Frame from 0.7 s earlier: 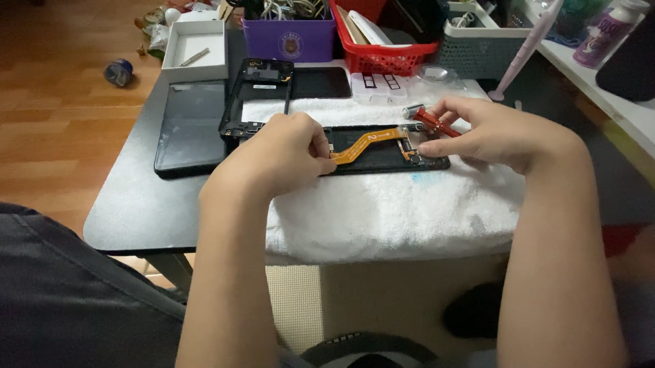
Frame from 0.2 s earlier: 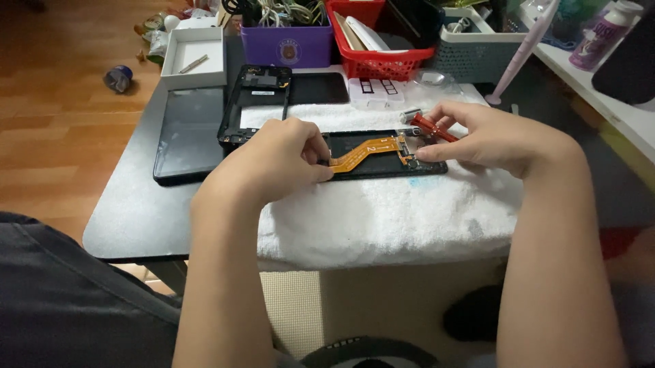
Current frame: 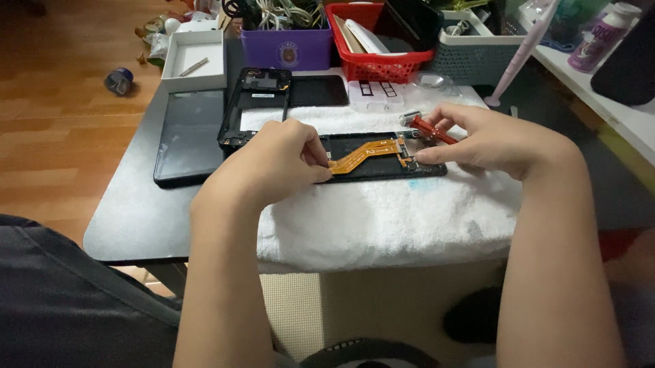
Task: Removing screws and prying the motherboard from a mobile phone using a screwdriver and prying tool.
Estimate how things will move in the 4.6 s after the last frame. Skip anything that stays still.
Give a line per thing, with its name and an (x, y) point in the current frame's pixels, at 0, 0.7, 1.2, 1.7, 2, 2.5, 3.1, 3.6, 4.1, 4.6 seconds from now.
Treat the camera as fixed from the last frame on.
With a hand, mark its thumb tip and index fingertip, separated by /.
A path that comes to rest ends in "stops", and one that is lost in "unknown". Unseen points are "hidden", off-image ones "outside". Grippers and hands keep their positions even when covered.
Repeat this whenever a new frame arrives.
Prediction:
wide orange flex cable: (363, 151) (356, 119) (357, 99) (354, 122) stops
red screwdriver: (436, 133) (437, 132) (437, 133) (437, 132) (439, 132) (440, 110) (417, 122) stops
left hand: (318, 173)/(324, 179) (328, 140)/(326, 143) (321, 104)/(329, 96) (308, 123)/(325, 120) (306, 115)/(309, 105) (369, 142)/(368, 141) (331, 165)/(327, 169) (331, 169)/(334, 162) stops
right hand: (416, 158)/(420, 142) (418, 159)/(423, 146) (415, 159)/(414, 132) (415, 160)/(414, 130) (418, 160)/(415, 135) (416, 135)/(416, 135) (396, 141)/(403, 144) (394, 147)/(401, 143) (402, 149)/(405, 148) (401, 154)/(396, 144)

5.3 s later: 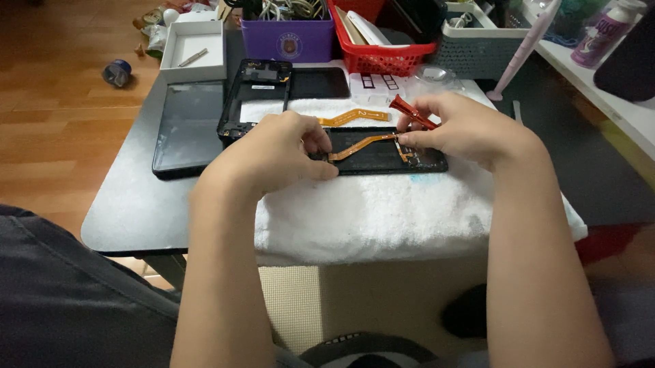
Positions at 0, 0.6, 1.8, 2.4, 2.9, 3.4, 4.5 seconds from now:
red screwdriver: (417, 117) (418, 117) (358, 78) (350, 81) stops
left hand: (325, 174)/(325, 152) (326, 168)/(327, 156) (315, 154)/(314, 147) (311, 159)/(301, 137) (312, 157)/(298, 140) (307, 160)/(299, 142) (287, 145)/(298, 146)
right hand: (405, 147)/(398, 130) (405, 146)/(398, 128) (348, 72)/(373, 36) (333, 83)/(359, 42) (325, 94)/(356, 38) (329, 96)/(350, 34) (332, 93)/(356, 37)

